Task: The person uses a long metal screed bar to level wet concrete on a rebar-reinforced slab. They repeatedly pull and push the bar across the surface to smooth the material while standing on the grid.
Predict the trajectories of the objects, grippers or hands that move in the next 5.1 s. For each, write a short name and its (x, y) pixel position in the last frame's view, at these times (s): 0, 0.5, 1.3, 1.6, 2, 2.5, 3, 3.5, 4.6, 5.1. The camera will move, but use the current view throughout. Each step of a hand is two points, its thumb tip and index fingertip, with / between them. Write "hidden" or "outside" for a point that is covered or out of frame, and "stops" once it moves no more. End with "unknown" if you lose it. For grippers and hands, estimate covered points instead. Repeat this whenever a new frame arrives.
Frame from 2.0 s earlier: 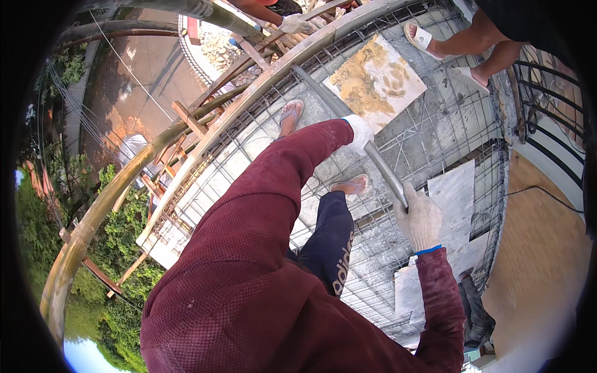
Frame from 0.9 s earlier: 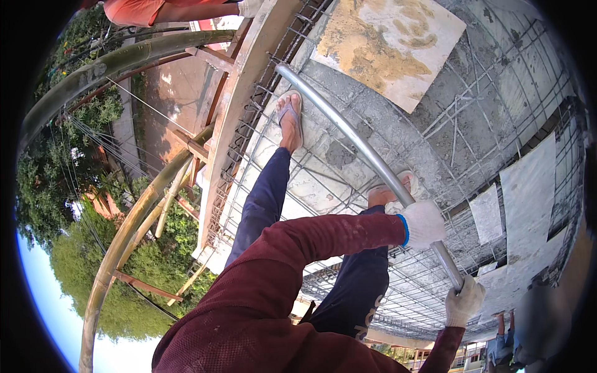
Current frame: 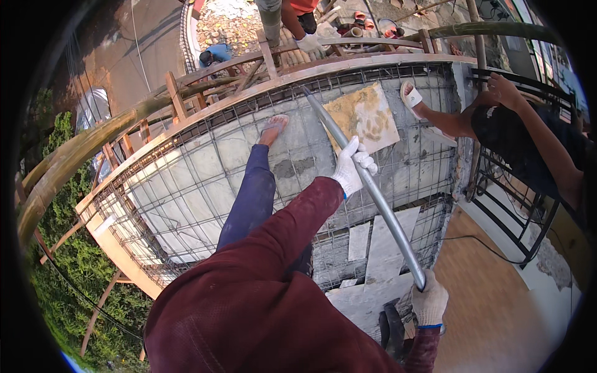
long grey metal pipe bar: (362, 172) (377, 86) (366, 58) (365, 56) (369, 54) (376, 65) (380, 72) (381, 75) (358, 124) (349, 137)
left hand: (354, 136)/(358, 150) (367, 85)/(354, 86) (363, 65)/(356, 57) (365, 63)/(357, 55) (368, 59)/(360, 52) (369, 67)/(369, 64) (376, 73)/(376, 72) (379, 73)/(378, 72) (365, 128)/(363, 128) (353, 142)/(353, 140)
right hand: (416, 285)/(421, 275) (481, 106)/(474, 90) (441, 37)/(431, 29) (437, 32)/(431, 26) (441, 29)/(437, 24) (454, 53)/(450, 49) (450, 74)/(446, 69) (449, 72)/(444, 68) (426, 171)/(427, 169) (405, 189)/(407, 187)

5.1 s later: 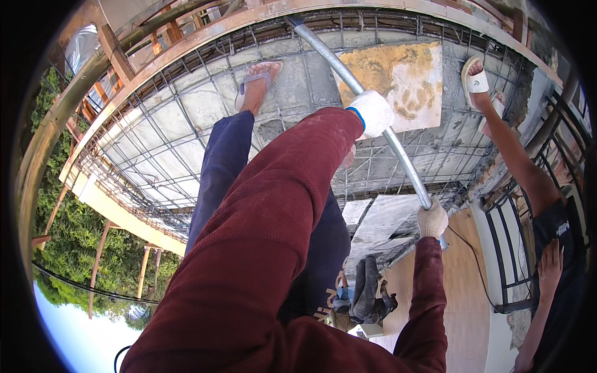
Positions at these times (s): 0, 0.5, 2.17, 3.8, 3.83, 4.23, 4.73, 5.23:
long grey metal pipe bar: (373, 112) (362, 118) (450, 6) (358, 42) (357, 48) (348, 59) (299, 229) (194, 238)
left hand: (378, 126)/(377, 123) (365, 121)/(365, 118) (451, 14)/(452, 4) (392, 46)/(382, 38) (386, 53)/(376, 46) (379, 61)/(370, 54) (303, 185)/(318, 169) (233, 185)/(228, 185)
right hand: (425, 206)/(428, 204) (406, 201)/(411, 197) unknown

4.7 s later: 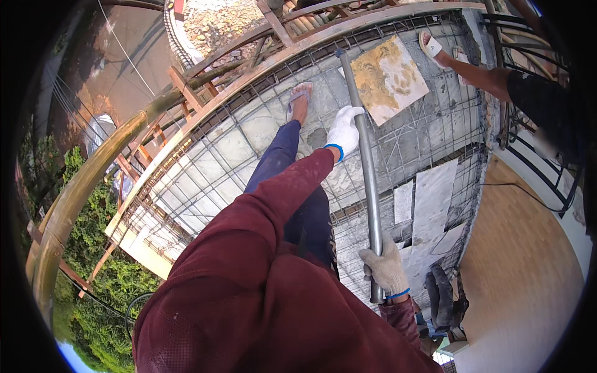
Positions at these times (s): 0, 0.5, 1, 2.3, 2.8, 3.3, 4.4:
long grey metal pipe bar: (363, 135) (289, 168) (254, 138) (272, 128) (230, 118) (220, 38) outside
left hand: (354, 125)/(359, 112) (311, 129)/(307, 132) (273, 119)/(269, 120) (296, 95)/(289, 101) (241, 105)/(253, 118) unknown
right hand: (363, 255)/(369, 242) (263, 225)/(279, 196) (212, 197)/(239, 176) (463, 372)/(498, 301) (261, 75)/(252, 84) (233, 53)/(234, 53) outside

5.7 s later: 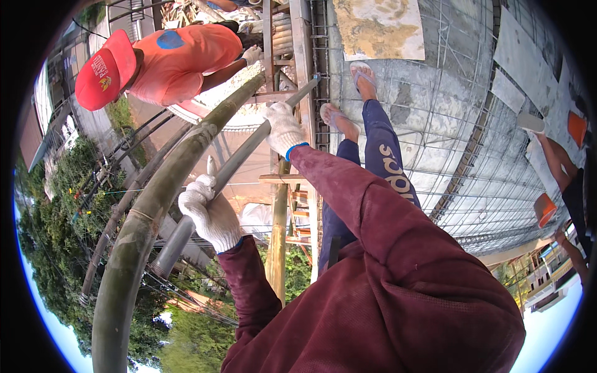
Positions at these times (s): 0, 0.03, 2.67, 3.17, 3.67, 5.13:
long grey metal pipe bar: (258, 136) (258, 137) (312, 34) (315, 32) (324, 34) (337, 44)
right hand: (268, 129)/(264, 116) (268, 128)/(264, 116) outside (313, 0)/outside outside unknown

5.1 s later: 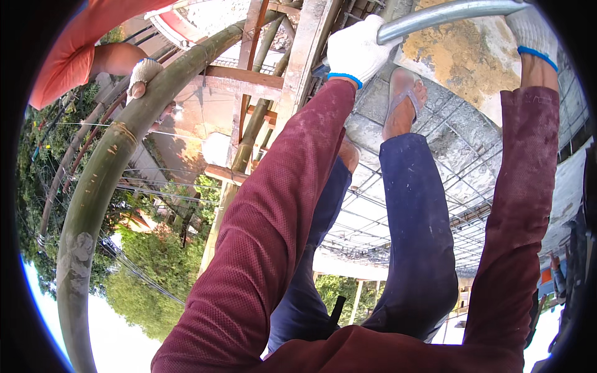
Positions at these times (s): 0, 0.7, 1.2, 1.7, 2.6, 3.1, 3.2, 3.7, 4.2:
long grey metal pipe bar: (401, 28) (437, 8) (435, 16) hidden outside (367, 321) (379, 303) (400, 312) (387, 335)
left hand: (402, 40)/(382, 28) (454, 26)/(428, 12) (486, 82)/(443, 28) unknown

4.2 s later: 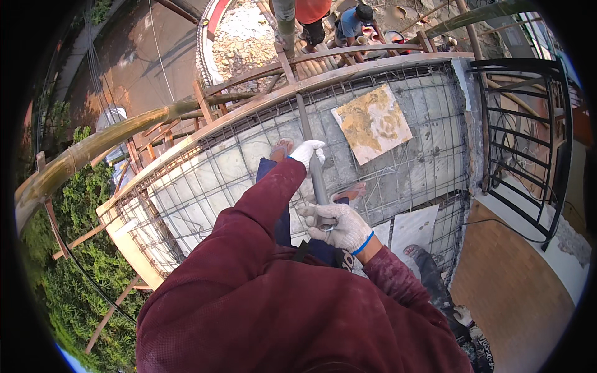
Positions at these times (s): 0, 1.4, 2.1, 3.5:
long grey metal pipe bar: (313, 159) (324, 185) (314, 116) (335, 88)
left hand: (320, 143)/(316, 147) (330, 178)/(327, 179) (321, 104)/(322, 109) (344, 86)/(348, 88)
right hand: (316, 208)/(305, 202) (360, 247)/(356, 235) (320, 127)/(316, 126) (455, 35)/(439, 60)

